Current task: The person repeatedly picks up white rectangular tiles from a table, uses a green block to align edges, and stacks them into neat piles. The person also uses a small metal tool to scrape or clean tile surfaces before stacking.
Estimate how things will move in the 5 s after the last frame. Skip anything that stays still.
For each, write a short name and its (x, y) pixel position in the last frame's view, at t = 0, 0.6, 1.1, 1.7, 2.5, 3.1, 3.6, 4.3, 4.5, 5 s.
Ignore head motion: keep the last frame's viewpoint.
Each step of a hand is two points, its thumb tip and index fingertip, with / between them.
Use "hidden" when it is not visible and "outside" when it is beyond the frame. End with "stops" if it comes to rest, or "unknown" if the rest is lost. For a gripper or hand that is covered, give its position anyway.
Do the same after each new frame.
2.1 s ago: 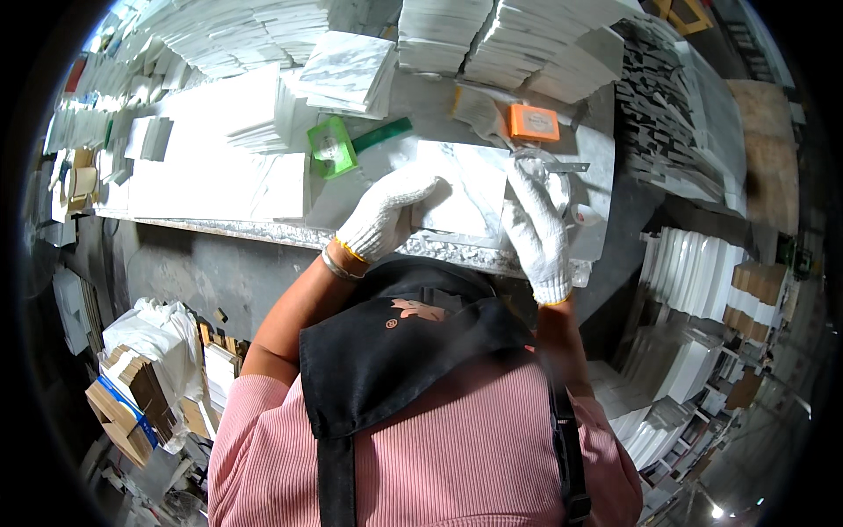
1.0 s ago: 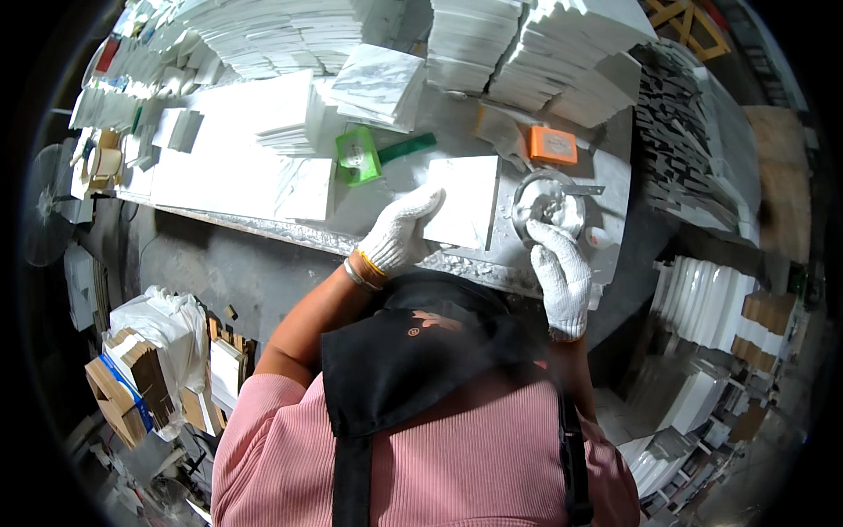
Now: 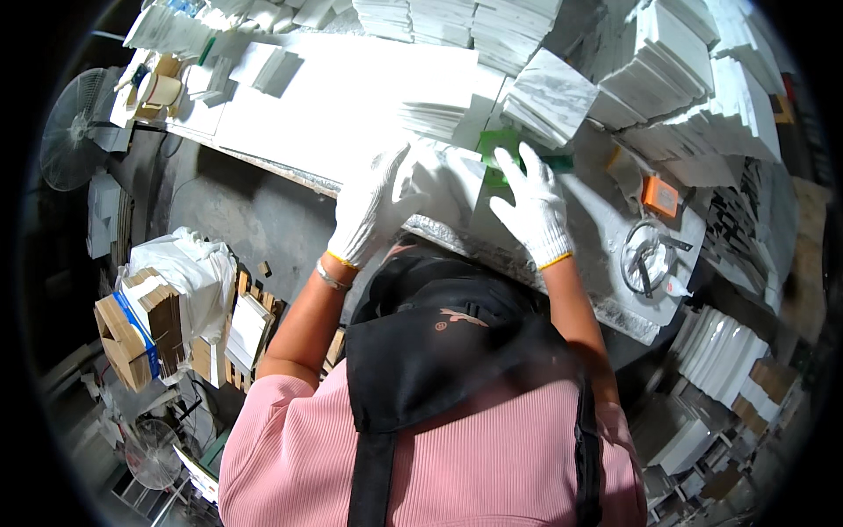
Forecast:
bright green block: (498, 154) (513, 200) (478, 207) (486, 174) (471, 190) (477, 167) (487, 152) (468, 181) (475, 161) (494, 159)
left hand: (421, 204)/(407, 149) (444, 220)/(459, 154) (447, 224)/(460, 159) stops
right hand: (499, 199)/(503, 153) (519, 225)/(539, 187) (475, 222)/(510, 185) (476, 200)/(511, 161) (468, 218)/(503, 176) (474, 204)/(510, 167) (485, 180)/(522, 156) (468, 217)/(505, 180) (472, 196)/(508, 160) (508, 183)/(536, 151)

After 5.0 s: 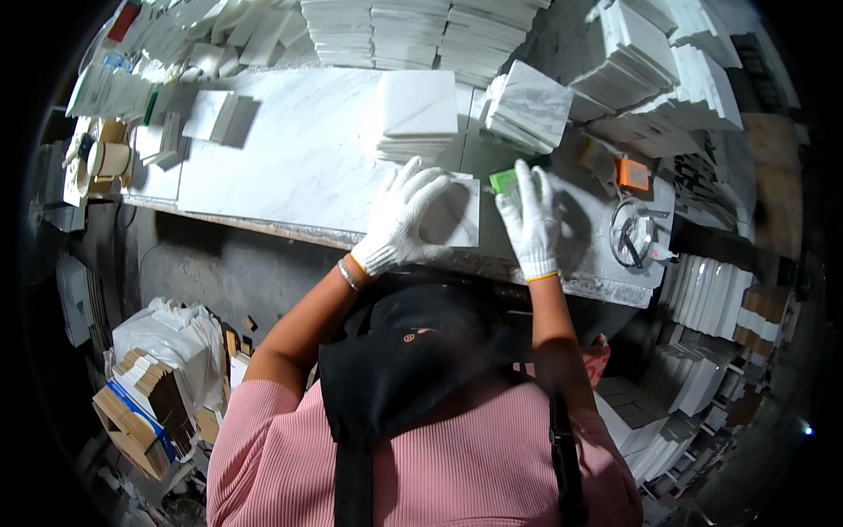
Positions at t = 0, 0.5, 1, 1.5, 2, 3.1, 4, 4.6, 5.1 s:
white marble tile: (448, 212) (473, 220) (502, 218) (496, 235) (488, 225) (479, 216) (477, 219) (498, 218) (495, 234)
bright green block: (508, 186) (533, 198) stops
left hand: (441, 244)/(444, 176) (465, 259)/(474, 184) (477, 244)/(457, 154) (474, 230)/(480, 219) (468, 215)/(474, 213) (455, 212)/(461, 193) (462, 219)/(472, 201) (438, 186)/(472, 192) (448, 190)/(464, 185)
right hand: (497, 195)/(520, 160) (497, 220)/(491, 214) (527, 238)/(523, 215) (571, 190)/(548, 176) (520, 275)/(519, 244) (533, 262)/(539, 214) (544, 249)/(540, 225) (527, 240)/(529, 212) (520, 241)/(516, 224)

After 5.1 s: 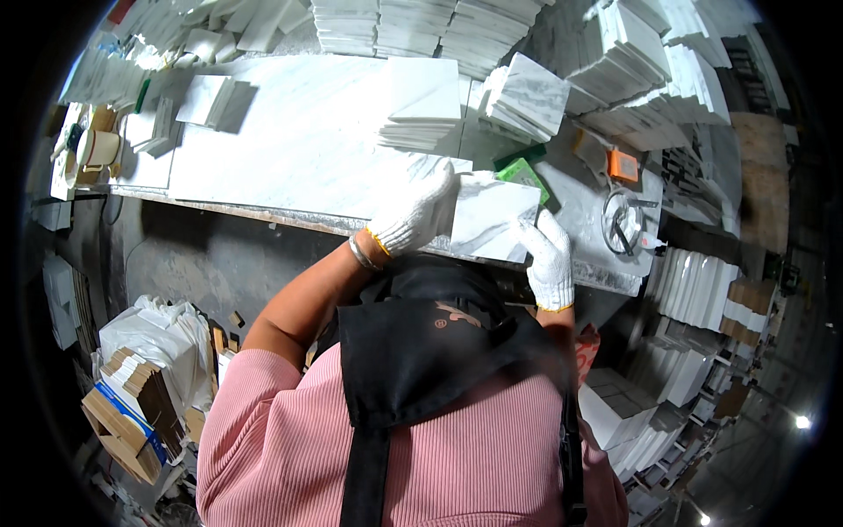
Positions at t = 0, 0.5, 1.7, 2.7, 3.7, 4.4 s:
white marble tile: (494, 220) (498, 214) (523, 177) (495, 182) (470, 198) (447, 200)
left hand: (449, 175)/(463, 172) (442, 179)/(456, 170) (445, 159)/(473, 163) (475, 178)/(484, 172) (454, 210)/(443, 168) (431, 234)/(443, 165)
right hand: (519, 227)/(514, 211) (525, 223)/(520, 209) (554, 198)/(549, 188) (537, 201)/(595, 168) (503, 191)/(495, 165) (510, 202)/(525, 161)

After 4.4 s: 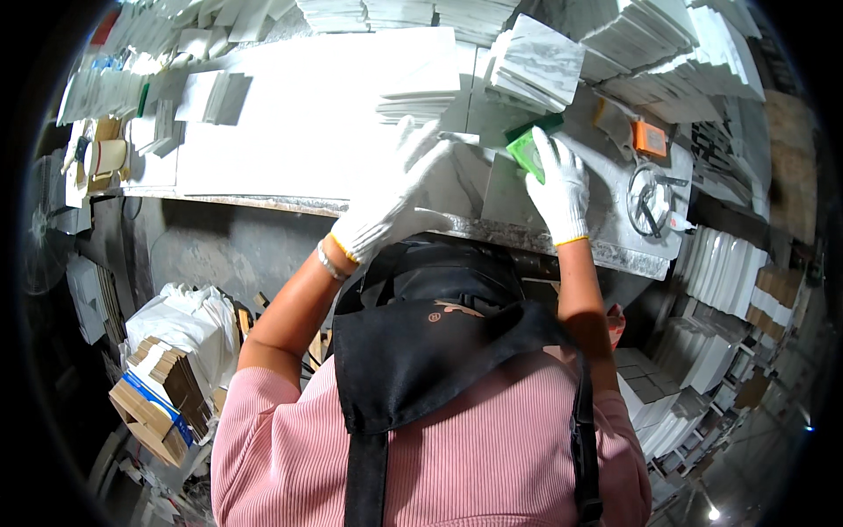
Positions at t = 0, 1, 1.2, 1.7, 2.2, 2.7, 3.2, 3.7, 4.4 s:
bright green block: (529, 154) (512, 157) (509, 182) (514, 144) (521, 162) (498, 209) (504, 161) (504, 136) (522, 184)
left hand: (439, 215)/(445, 142) (456, 209)/(462, 148) (459, 209)/(461, 148) (461, 210)/(463, 148) (461, 212)/(462, 149) (462, 210)/(463, 149) (460, 210)/(463, 146) (458, 212)/(460, 149) (467, 219)/(450, 157)
right hand: (526, 177)/(541, 133) (507, 163)/(521, 137) (502, 180)/(528, 148) (504, 152)/(526, 121) (513, 163)/(530, 133) (491, 204)/(521, 162) (491, 170)/(522, 135) (499, 143)/(523, 111) (518, 189)/(516, 156)

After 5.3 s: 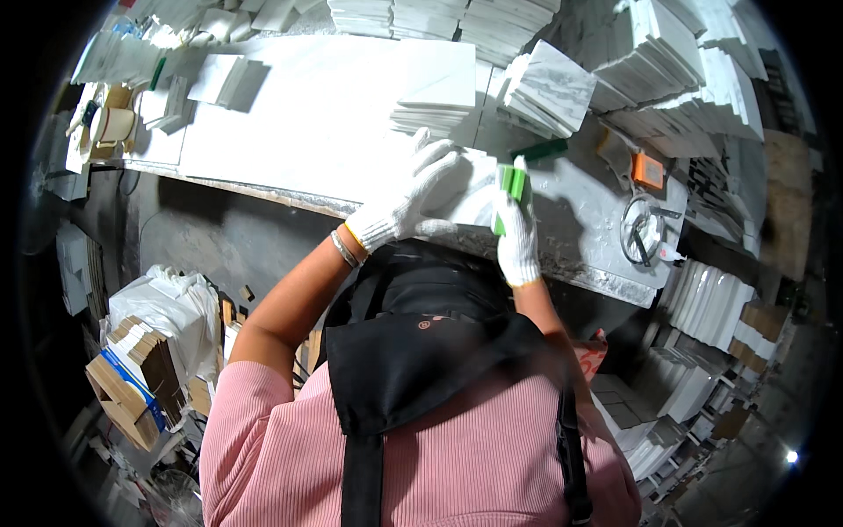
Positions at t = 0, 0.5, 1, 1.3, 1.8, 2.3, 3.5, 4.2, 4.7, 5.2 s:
white marble tile: (461, 188) (463, 187) (463, 187) (460, 189) (461, 189) (462, 189) (491, 197) (520, 226) (524, 222) (526, 220)
bright green block: (510, 194) (509, 172) (509, 150) (506, 172) (510, 158) (521, 171) hidden (532, 185) stops
right hand: (503, 192)/(519, 164) (501, 174)/(525, 141) (501, 153)/(524, 125) (493, 179)/(525, 144) (497, 160)/(526, 130) (509, 181)/(544, 147) (508, 216)/(526, 221) (575, 230)/(584, 202) (577, 218)/(576, 193) (572, 223)/(571, 193)

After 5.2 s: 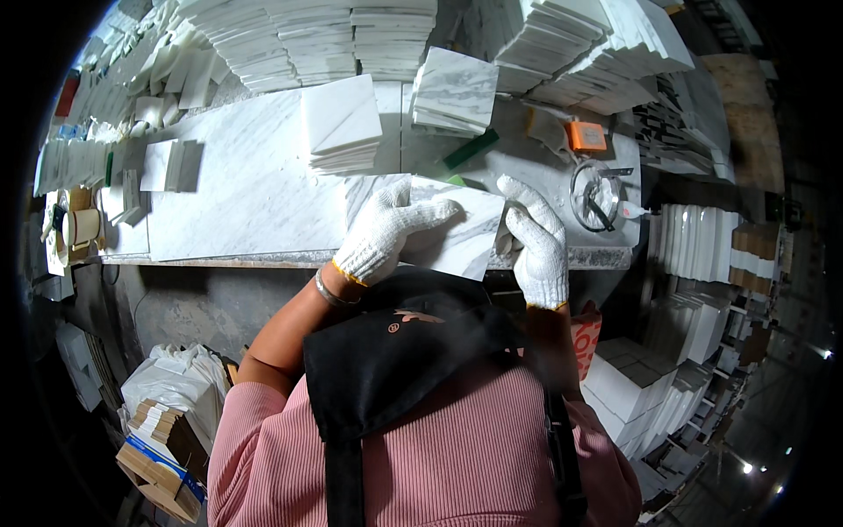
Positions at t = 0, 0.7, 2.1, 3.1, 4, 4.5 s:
white marble tile: (456, 229) (436, 230) (435, 238) (474, 90) (455, 84) (462, 85)
left hand: (451, 208)/(459, 198) (421, 209)/(439, 203) (433, 231)/(432, 207) (349, 222)/(364, 211) (322, 227)/(331, 214) (300, 254)/(304, 240)
right hand: (510, 215)/(503, 185) (467, 243)/(491, 190) (467, 240)/(468, 209) (508, 69)/(503, 56) (458, 120)/(453, 41) (408, 236)/(404, 161)

